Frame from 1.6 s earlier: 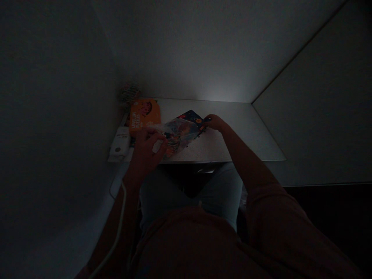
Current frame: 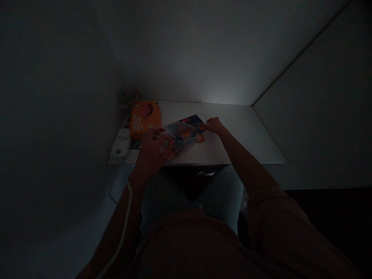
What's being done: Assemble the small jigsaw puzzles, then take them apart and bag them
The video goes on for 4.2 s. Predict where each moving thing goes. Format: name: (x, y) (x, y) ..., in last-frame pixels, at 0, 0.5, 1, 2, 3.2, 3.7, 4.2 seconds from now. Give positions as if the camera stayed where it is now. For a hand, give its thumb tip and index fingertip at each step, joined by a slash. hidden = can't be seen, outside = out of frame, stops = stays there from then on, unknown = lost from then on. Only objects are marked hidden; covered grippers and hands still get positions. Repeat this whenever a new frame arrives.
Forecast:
orange puzzle piece: hidden hidden hidden hidden hidden (198, 133) (210, 102)
left hand: (170, 142)/(170, 142) (170, 143)/(170, 142) (169, 144)/(170, 142) (172, 142)/(173, 141) (162, 141)/(161, 140) (168, 142)/(168, 140) (173, 139)/(174, 138)
right hand: (199, 124)/(206, 124) (190, 125)/(195, 125) (191, 140)/(197, 130) (192, 116)/(197, 111) (196, 152)/(196, 143) (204, 132)/(206, 133) (212, 99)/(215, 99)

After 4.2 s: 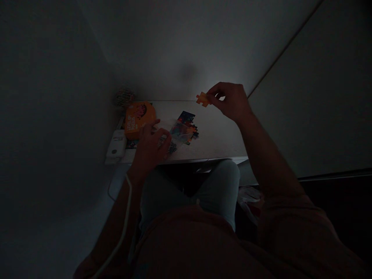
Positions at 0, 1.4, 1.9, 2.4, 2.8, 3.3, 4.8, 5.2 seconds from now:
clear plastic bag of puzzle pieces: (173, 138) (172, 141) (173, 141) (173, 140) (169, 140) (160, 140) (171, 139) (166, 135)
orange and dark puzzle chunk: hidden hidden (191, 125) (178, 114) hidden hidden hidden hidden
left hand: (168, 138)/(168, 137) (166, 138)/(166, 138) (166, 138)/(166, 137) (166, 138)/(166, 137) (163, 140)/(162, 139) (155, 142)/(155, 140) (167, 132)/(167, 131) (162, 124)/(162, 122)
right hand: (204, 96)/(207, 96) (186, 136)/(188, 122) (188, 128)/(189, 124) (180, 119)/(180, 109) (181, 121)/(187, 117) (182, 127)/(188, 111) (179, 104)/(178, 100) (186, 143)/(184, 132)

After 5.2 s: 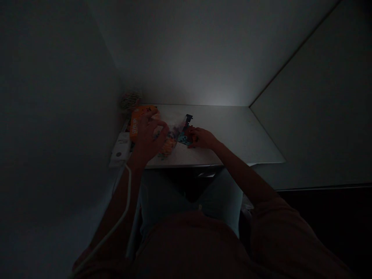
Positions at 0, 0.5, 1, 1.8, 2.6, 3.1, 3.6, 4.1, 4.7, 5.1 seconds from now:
clear plastic bag of puzzle pieces: (169, 139) (169, 141) (168, 141) (168, 140) (169, 140) (169, 140) (162, 140) (159, 141) (157, 143) (161, 142)
small blue and orange jigsaw puzzle: (185, 132) (184, 125) (183, 125) (183, 125) (184, 126) (178, 129) (184, 125) (186, 123) (187, 122) (185, 125)
orange puzzle chunk: hidden (191, 131) (196, 113) hidden hidden hidden hidden hidden hidden hidden
left hand: (165, 128)/(166, 127) (166, 135)/(165, 135) (167, 138)/(166, 137) (166, 140)/(167, 138) (167, 139)/(165, 138) (166, 139)/(167, 138) (159, 138)/(159, 136) (153, 138)/(153, 136) (154, 142)/(154, 140) (158, 140)/(158, 138)
right hand: (189, 147)/(187, 136) (190, 135)/(187, 132) (196, 111)/(200, 112) (189, 137)/(187, 125) (188, 134)/(189, 126) (177, 121)/(177, 108) (174, 141)/(174, 133) (172, 138)/(176, 130) (179, 132)/(173, 131) (187, 122)/(184, 122)

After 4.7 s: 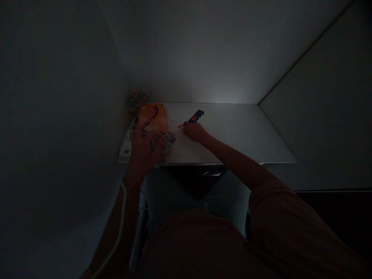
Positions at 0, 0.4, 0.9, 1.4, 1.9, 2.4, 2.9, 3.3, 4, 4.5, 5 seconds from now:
clear plastic bag of puzzle pieces: (165, 139) (168, 139) (180, 136) (185, 136) (191, 138) (176, 141) (180, 144) (185, 149) stops
small blue and orange jigsaw puzzle: (194, 119) (191, 122) (197, 117) (197, 117) (197, 117) (195, 118) (204, 142) (206, 147) (205, 146) (205, 149) (204, 154)
multicolored puzzle piece: (203, 132) (203, 132) (203, 132) (202, 135) (221, 111) hidden hidden hidden hidden hidden hidden
left hand: (162, 138)/(161, 136) (166, 137)/(165, 135) (178, 131)/(177, 130) (184, 130)/(184, 129) (191, 135)/(192, 134) (175, 138)/(175, 137) (181, 141)/(177, 141) (185, 147)/(184, 146) stops
right hand: (185, 130)/(179, 128) (194, 120)/(190, 119) (193, 103)/(190, 100) (198, 141)/(199, 135) (216, 105)/(219, 106) (189, 129)/(186, 125) (200, 167)/(197, 154) (210, 163)/(202, 161) (206, 163)/(200, 154) (209, 150)/(202, 145) (206, 163)/(200, 155)

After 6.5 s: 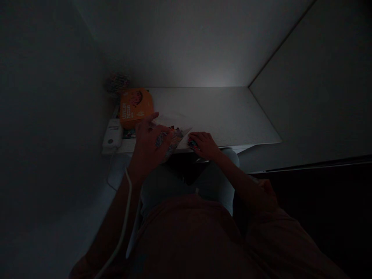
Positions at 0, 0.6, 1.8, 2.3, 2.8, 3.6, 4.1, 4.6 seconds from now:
clear plastic bag of puzzle pieces: (170, 137) (170, 137) (169, 130) (148, 68) (140, 72) (143, 80) stops
orange puzzle box: (137, 107) (137, 107) (137, 107) (137, 107) (137, 107) (137, 107) (144, 119) (176, 125)
left hand: (171, 134)/(170, 132) (171, 134)/(170, 133) (171, 124)/(173, 124) (147, 40)/(144, 42) (149, 82)/(137, 74) (154, 102)/(140, 84) (161, 122)/(150, 105) (177, 155)/(171, 122)
right hand: (193, 147)/(187, 137) (193, 149)/(185, 138) (199, 133)/(191, 119) (200, 129)/(199, 122) (199, 130)/(197, 124) (199, 129)/(197, 125) (200, 129)/(199, 126) (202, 126)/(201, 123)

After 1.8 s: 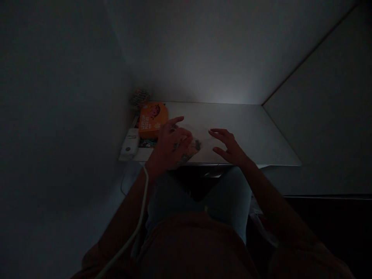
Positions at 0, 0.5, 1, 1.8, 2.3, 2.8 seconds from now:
clear plastic bag of puzzle pieces: (189, 146) (171, 88) (162, 90) (164, 96) stops
orange puzzle box: (153, 120) (153, 120) (153, 120) (153, 120) (161, 130) (192, 139)
left hand: (188, 139)/(190, 138) (172, 65)/(169, 66) (168, 97)/(158, 90) (170, 115)/(159, 98) (175, 134)/(167, 117) (188, 167)/(185, 135)
right hand: (213, 148)/(206, 134) (212, 143)/(212, 136) (211, 144)/(209, 138) (212, 143)/(210, 139) (212, 143)/(212, 140) (215, 140)/(214, 137)

